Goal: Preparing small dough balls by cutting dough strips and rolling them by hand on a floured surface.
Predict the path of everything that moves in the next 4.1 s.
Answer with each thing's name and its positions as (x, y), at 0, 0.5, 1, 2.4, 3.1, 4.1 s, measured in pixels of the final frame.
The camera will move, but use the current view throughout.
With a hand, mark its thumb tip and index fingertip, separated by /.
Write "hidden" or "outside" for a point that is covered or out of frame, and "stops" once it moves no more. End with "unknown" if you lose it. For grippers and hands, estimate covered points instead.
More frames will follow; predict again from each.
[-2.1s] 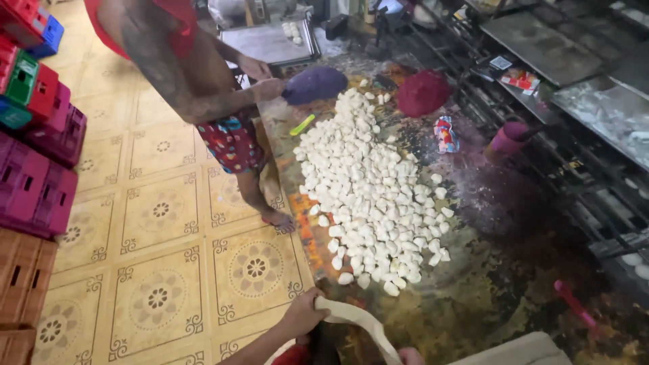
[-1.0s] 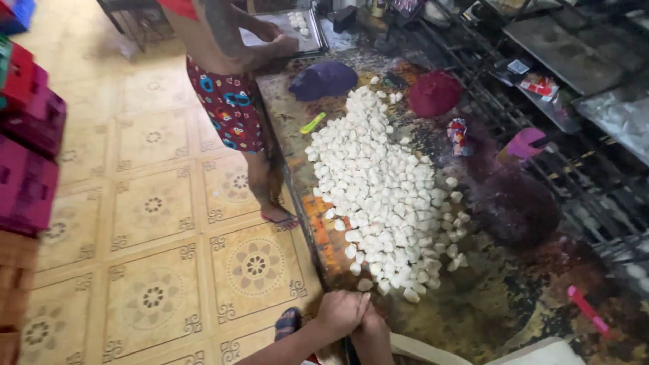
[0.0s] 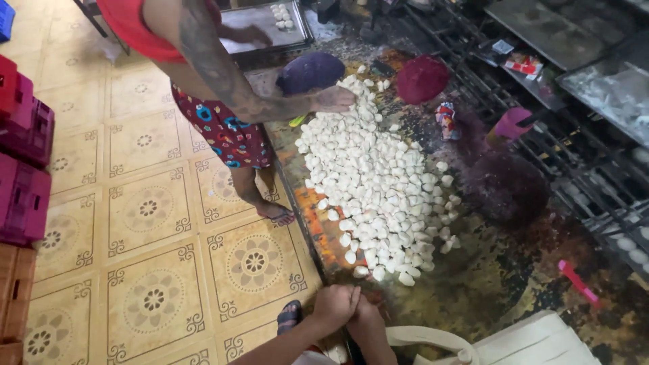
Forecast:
left hand: (359, 290)/(350, 307) (368, 274)/(367, 265) (360, 277)/(350, 298) (358, 289)/(352, 307) (362, 289)/(352, 306) (360, 249)/(358, 239)
right hand: (350, 312)/(351, 304) (362, 290)/(374, 275) (348, 308)/(352, 311) (345, 311)/(353, 307) (351, 310)/(354, 303) (352, 301)/(356, 298)

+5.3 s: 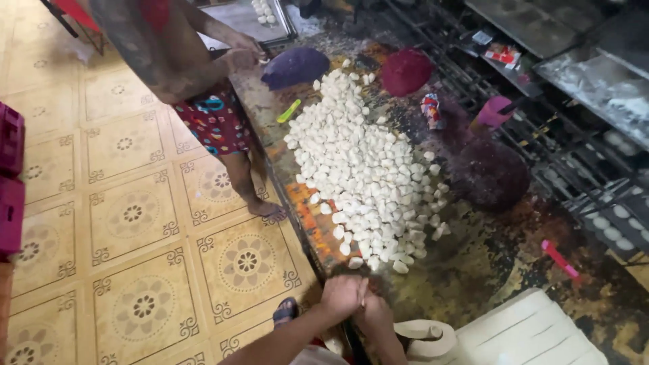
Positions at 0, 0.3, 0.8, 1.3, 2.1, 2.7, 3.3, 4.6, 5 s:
long white dough strip: (428, 334) (429, 340) (431, 338) (427, 332) (425, 330) (423, 329) (419, 328) (419, 330) (413, 327)
left hand: (365, 276)/(357, 294) (367, 253)/(371, 224) (369, 261)/(370, 274) (369, 290)/(368, 298) (372, 284)/(361, 300) (376, 285)/(367, 295) (370, 296)/(371, 295) (394, 268)/(393, 224) (379, 278)/(370, 293)
right hand: (356, 298)/(357, 290) (371, 286)/(375, 277) (361, 302)/(366, 290) (360, 302)/(364, 290) (358, 307)/(361, 297) (363, 303)/(368, 285) (369, 296)/(370, 282) (383, 281)/(392, 269) (373, 299)/(373, 291)

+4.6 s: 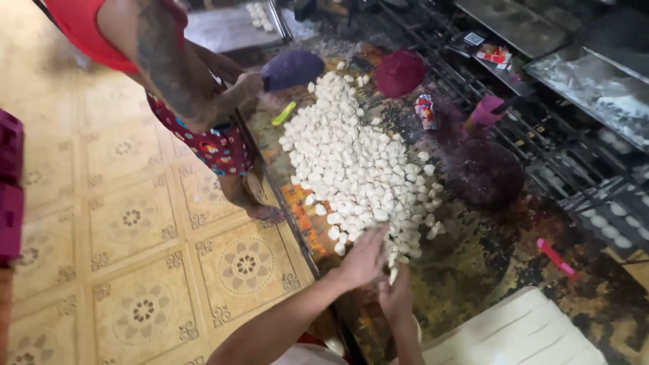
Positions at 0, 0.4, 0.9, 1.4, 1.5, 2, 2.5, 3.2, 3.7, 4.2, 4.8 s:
long white dough strip: (415, 328) (409, 325) (412, 329) (385, 308) (399, 291) (395, 336) (392, 316) (367, 316) (363, 308) (385, 291) (369, 309)
left hand: (388, 266)/(387, 223) (375, 276)/(366, 292) (367, 294)/(372, 284) (390, 261)/(381, 263) (391, 258)/(388, 237) (373, 282)/(365, 299) (392, 254)/(389, 226) (373, 266)/(365, 278) (366, 294)/(356, 307) (384, 253)/(382, 214) (374, 275)/(366, 287)
right hand: (378, 280)/(388, 267) (369, 298)/(369, 290) (367, 303)/(371, 285) (379, 305)/(385, 313) (385, 288)/(396, 287) (357, 307)/(361, 294) (386, 295)/(395, 288) (361, 310)/(362, 314) (353, 314)/(363, 296) (375, 291)/(382, 285) (361, 310)/(364, 312)

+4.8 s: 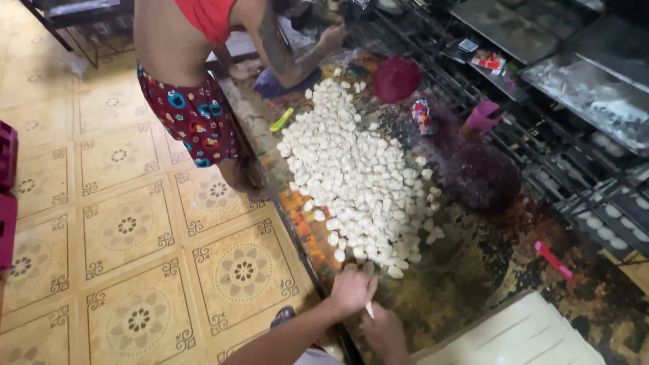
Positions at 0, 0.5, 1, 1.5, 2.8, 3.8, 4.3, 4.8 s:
long white dough strip: (369, 309) (367, 307) (364, 304) hidden (367, 314) (335, 269) (320, 248) hidden
left hand: (374, 275)/(366, 287) (370, 305)/(360, 313) (384, 243)/(377, 228) (372, 290)/(363, 308) (382, 245)/(378, 228) (331, 282)/(306, 293) (337, 186)/(343, 167) (335, 260)/(343, 255)
right hand: (362, 310)/(364, 313) (362, 318)/(368, 301) (361, 299)/(365, 297) (361, 318)/(378, 280) (364, 310)/(369, 311) unknown

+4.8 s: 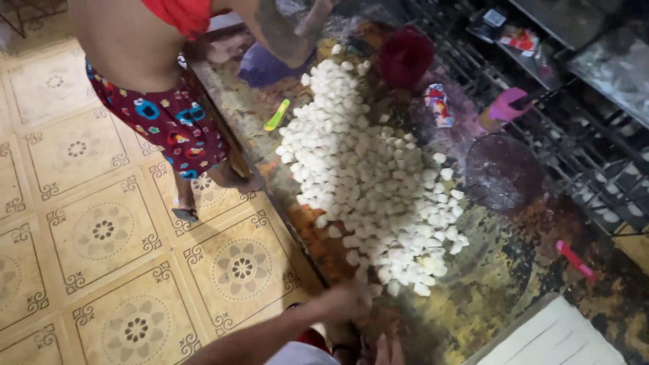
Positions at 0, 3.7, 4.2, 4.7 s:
long white dough strip: hidden hidden (417, 339) (438, 337)
left hand: (365, 310)/(373, 303) (388, 341)/(398, 334) (427, 343)/(409, 358) (447, 311)/(445, 286)

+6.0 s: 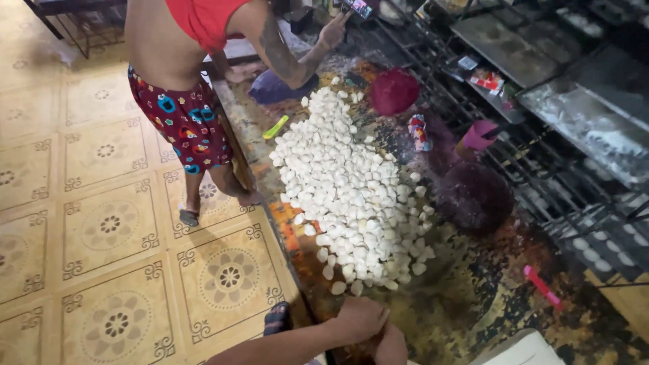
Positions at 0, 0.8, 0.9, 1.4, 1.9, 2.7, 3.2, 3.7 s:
long white dough strip: hidden outside (386, 331) outside hidden hidden (373, 340) hidden
left hand: (390, 314)/(368, 329) (392, 307)/(370, 321) (398, 294)/(382, 310) (391, 327)/(377, 335) (397, 325)/(402, 311) (389, 341)/(388, 338) (400, 289)/(388, 281) (390, 330)/(371, 344)
right hand: (366, 334)/(374, 335) (375, 331)/(376, 331) (379, 329)/(382, 333) (365, 340)/(378, 331) (388, 336)/(403, 317) (379, 342)/(394, 326) (374, 338)/(377, 340) (370, 347)/(376, 343)

